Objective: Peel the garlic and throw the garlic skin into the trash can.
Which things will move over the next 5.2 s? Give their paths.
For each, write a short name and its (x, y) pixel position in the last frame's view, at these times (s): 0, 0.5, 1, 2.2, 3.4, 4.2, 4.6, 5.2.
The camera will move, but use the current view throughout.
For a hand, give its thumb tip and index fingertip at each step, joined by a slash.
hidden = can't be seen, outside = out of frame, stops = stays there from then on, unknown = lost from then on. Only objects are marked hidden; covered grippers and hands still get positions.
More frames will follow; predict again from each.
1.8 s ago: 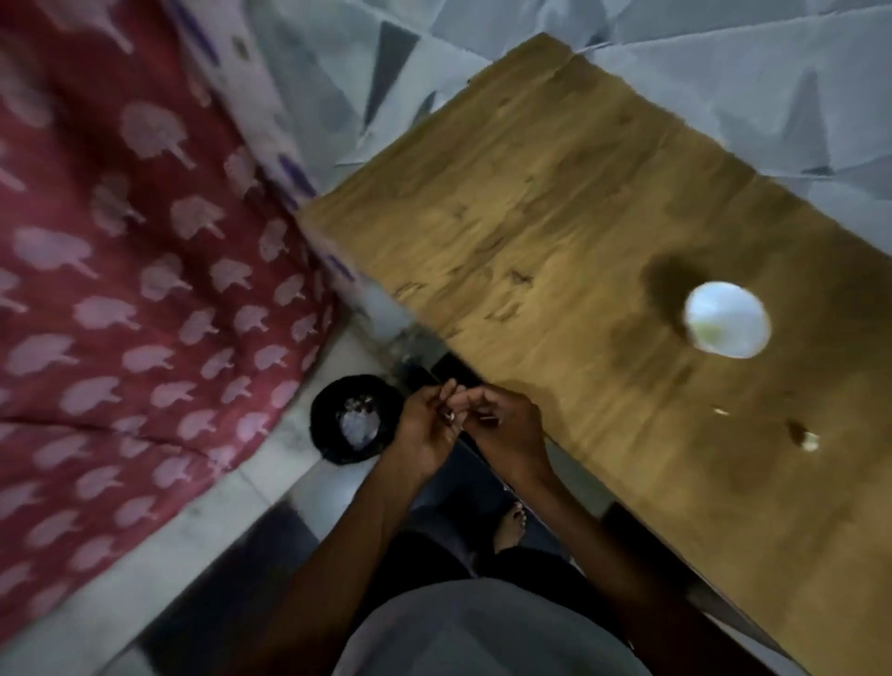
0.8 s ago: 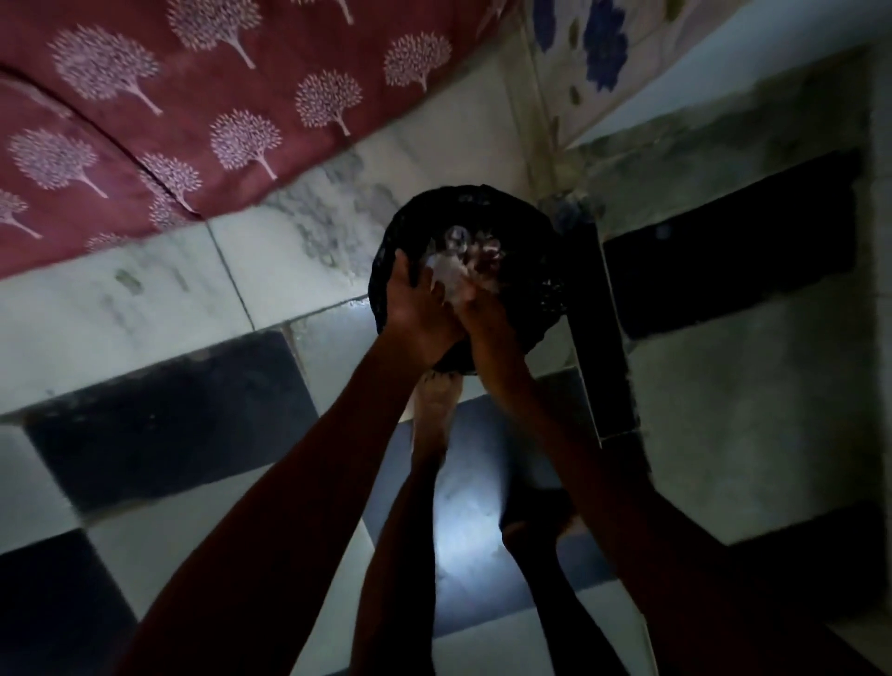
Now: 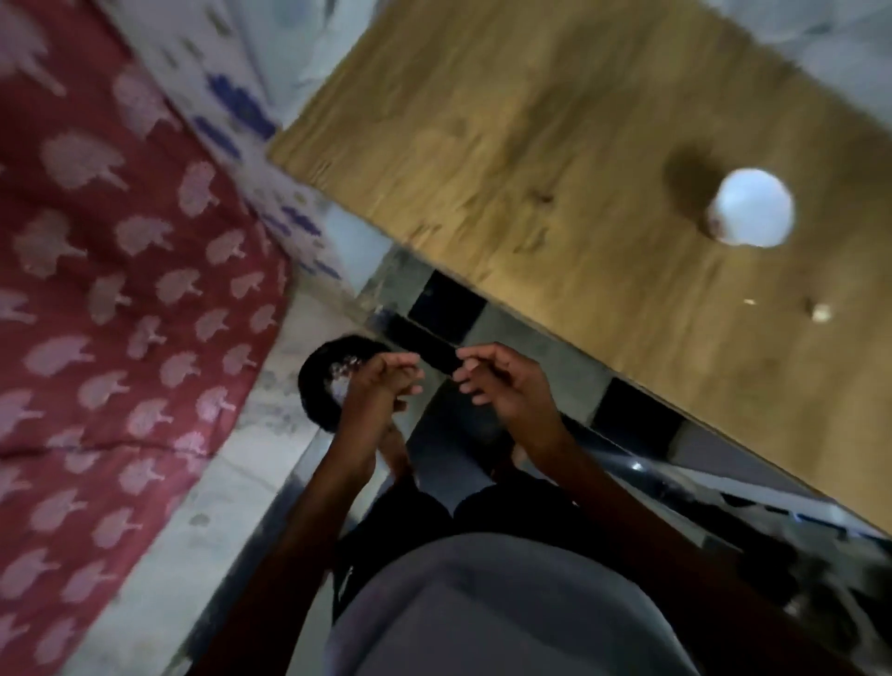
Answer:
garlic bulb: (821, 312) (821, 312) (821, 312) (825, 308) (839, 321) (852, 318) (847, 316) (839, 321)
left hand: (411, 373)/(420, 364) (737, 326)/(755, 325) (788, 323)/(768, 310) (809, 274)/(822, 280) (829, 326)/(820, 317) (842, 322)/(835, 313) (846, 318)/(828, 309) (847, 322)/(817, 319)
right hand: (473, 367)/(459, 359) (818, 347)/(811, 333) (886, 323)/(870, 314) (821, 310)/(820, 305) (836, 322)/(836, 315) (856, 318)/(848, 314) (845, 320)/(833, 316) (838, 320)/(823, 322)

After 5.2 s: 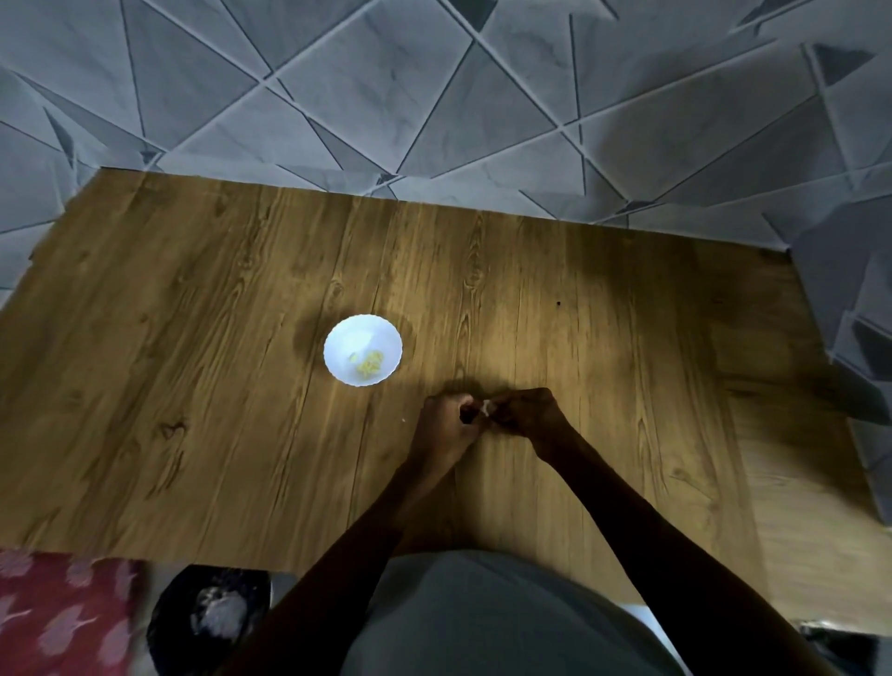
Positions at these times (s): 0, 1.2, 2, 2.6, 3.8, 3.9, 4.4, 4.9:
small garlic clove: hidden hidden (462, 415) hidden (445, 439) (444, 435) (439, 432) (430, 421)
left hand: (492, 408)/(481, 408) (481, 413)/(473, 407) (460, 415)/(460, 415) (434, 427)/(434, 433) (437, 440)/(439, 434) (438, 437)/(440, 434) (426, 423)/(430, 428) (417, 418)/(422, 421)
right hand: (491, 405)/(491, 407) (490, 409)/(490, 407) (493, 401)/(482, 401) (470, 438)/(467, 435) (460, 442)/(450, 439) (460, 439)/(448, 436) (446, 437)/(437, 432) (446, 429)/(432, 427)

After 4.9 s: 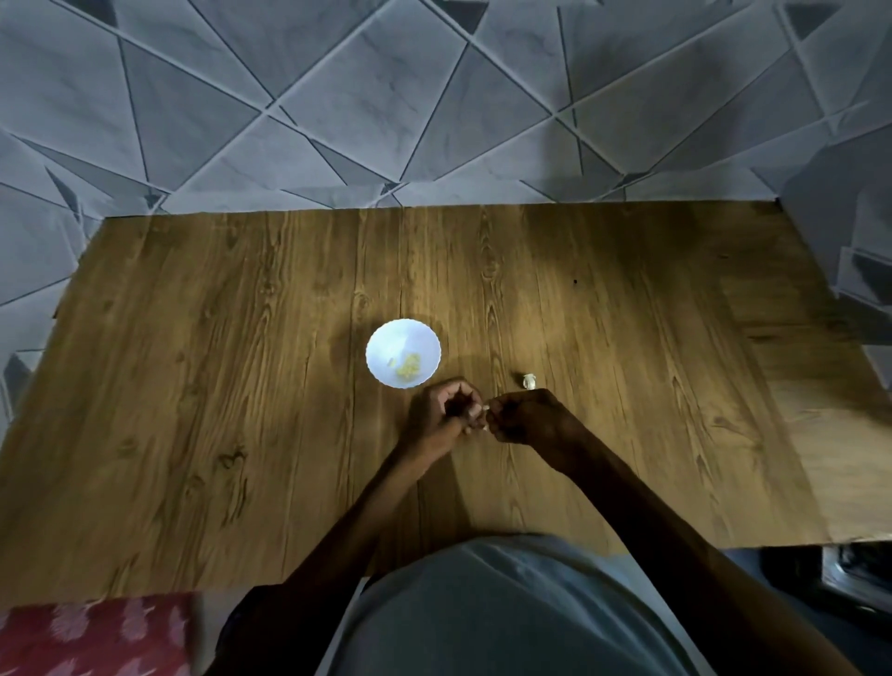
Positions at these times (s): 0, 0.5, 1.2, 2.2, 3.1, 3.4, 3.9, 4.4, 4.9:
small garlic clove: (485, 408) (477, 408) (484, 408) (485, 409) hidden hidden (460, 399) stops
left hand: (471, 408)/(479, 409) (464, 411)/(468, 409) (476, 416)/(482, 413) (477, 407)/(486, 415) (433, 424)/(435, 427) (427, 428)/(429, 431) (427, 429)/(435, 429) stops
right hand: (501, 414)/(488, 414) (507, 404)/(499, 400) (497, 407)/(491, 411) (501, 413)/(493, 412) (487, 395)/(481, 394) (482, 391)/(471, 388) (481, 436)/(475, 436) (481, 458)/(474, 434) (456, 443)/(461, 440)

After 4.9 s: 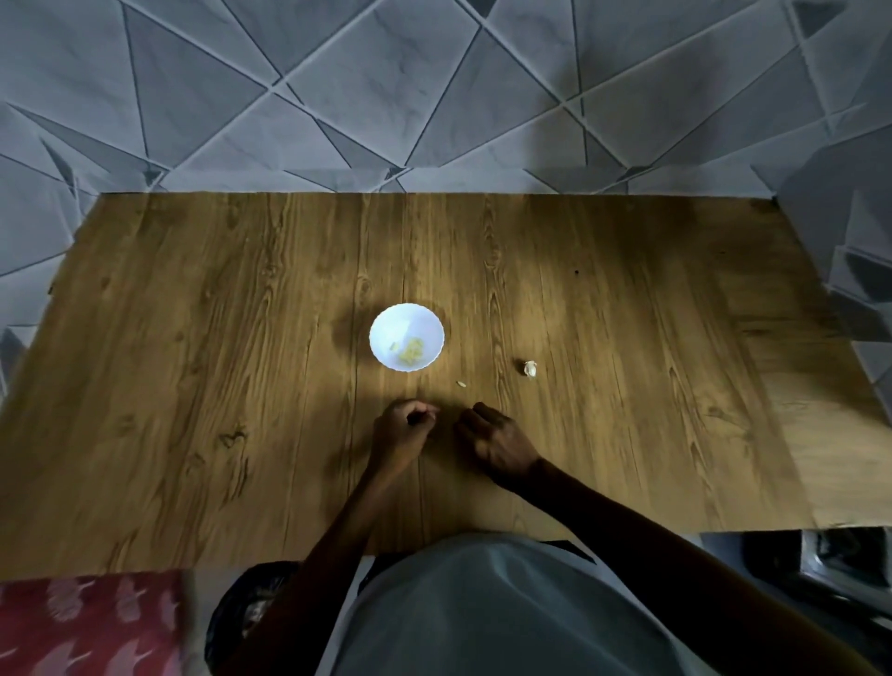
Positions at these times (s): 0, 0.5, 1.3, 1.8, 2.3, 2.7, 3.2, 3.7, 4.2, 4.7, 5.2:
bits of garlic skin: hidden (453, 422) (405, 435) (411, 439) (294, 565) (197, 670) hidden hidden hidden hidden hidden
left hand: (431, 417)/(442, 415) (444, 401)/(462, 393) (399, 412)/(418, 406) (406, 419)/(427, 410) (342, 500)/(351, 487) (179, 665)/(201, 628) (224, 674)/(237, 641) outside outside (402, 462)/(417, 457) (460, 402)/(471, 378)
right hand: (458, 427)/(462, 424) (459, 418)/(437, 419) (483, 416)/(481, 413) (478, 430)/(479, 415) (347, 530)/(343, 531) (196, 669)/outside unknown

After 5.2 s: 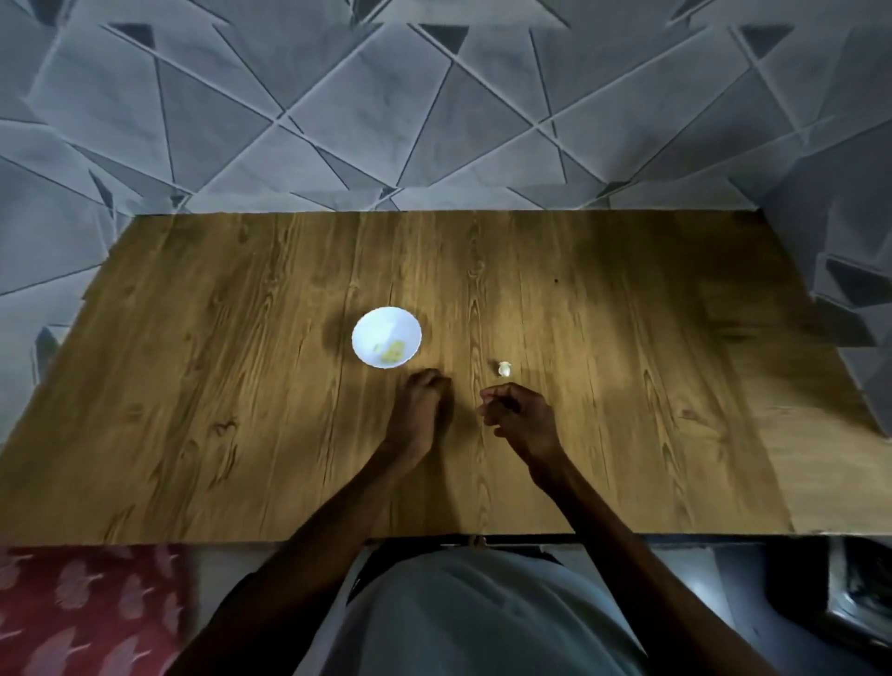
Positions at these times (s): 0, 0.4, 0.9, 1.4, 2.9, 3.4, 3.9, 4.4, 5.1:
left hand: (433, 397)/(446, 376) (412, 346)/(424, 347) (398, 326)/(409, 329) (486, 377)/(487, 365) (483, 368)/(483, 363) (481, 373)/(487, 363) (461, 395)/(466, 389) (453, 422)/(455, 414) (468, 410)/(466, 405)
right hand: (491, 401)/(482, 397) (501, 373)/(494, 366) (505, 363)/(513, 362) (499, 369)/(497, 365) (490, 367)/(493, 364) (499, 360)/(496, 360) (506, 397)/(504, 400) (490, 418)/(492, 418) (479, 412)/(478, 411)

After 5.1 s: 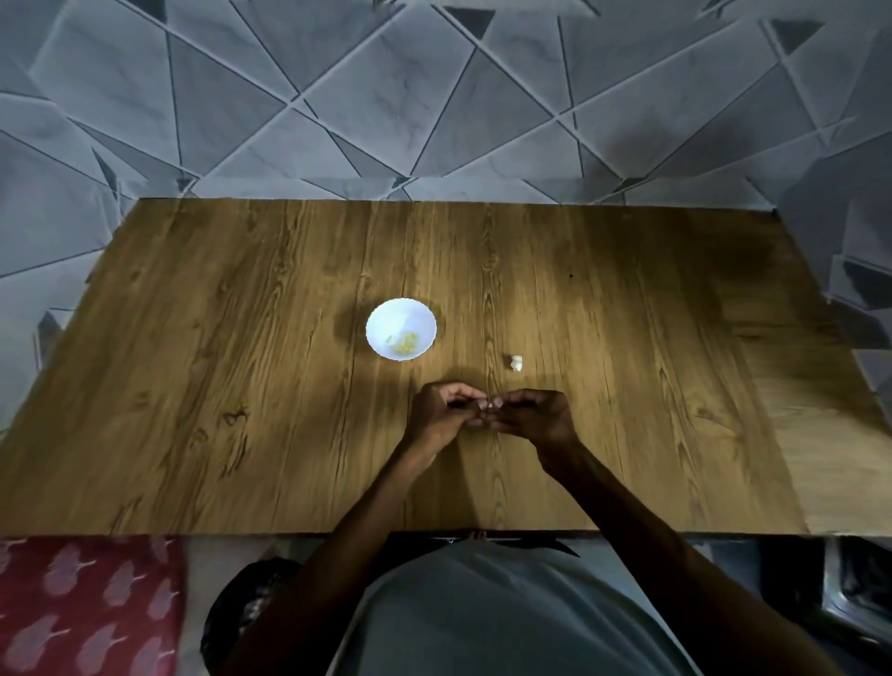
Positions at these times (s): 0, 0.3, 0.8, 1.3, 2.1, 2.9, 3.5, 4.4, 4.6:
small garlic clove: (488, 404) (489, 406) (485, 397) (484, 398) (485, 387) (479, 389) (462, 392) (445, 395) hidden
left hand: (485, 405)/(483, 400) (482, 405)/(484, 394) (479, 399)/(479, 388) (477, 401)/(472, 391) (481, 394)/(476, 383) (473, 398)/(469, 393) (463, 394)/(466, 391) (438, 396)/(442, 395) (428, 393)/(432, 390)
right hand: (497, 407)/(496, 406) (501, 404)/(494, 406) (501, 397)/(494, 396) (503, 389)/(498, 387) (495, 386)/(492, 385) (490, 387)/(485, 386) (500, 404)/(500, 406) (498, 394)/(487, 383) (488, 405)/(473, 389)

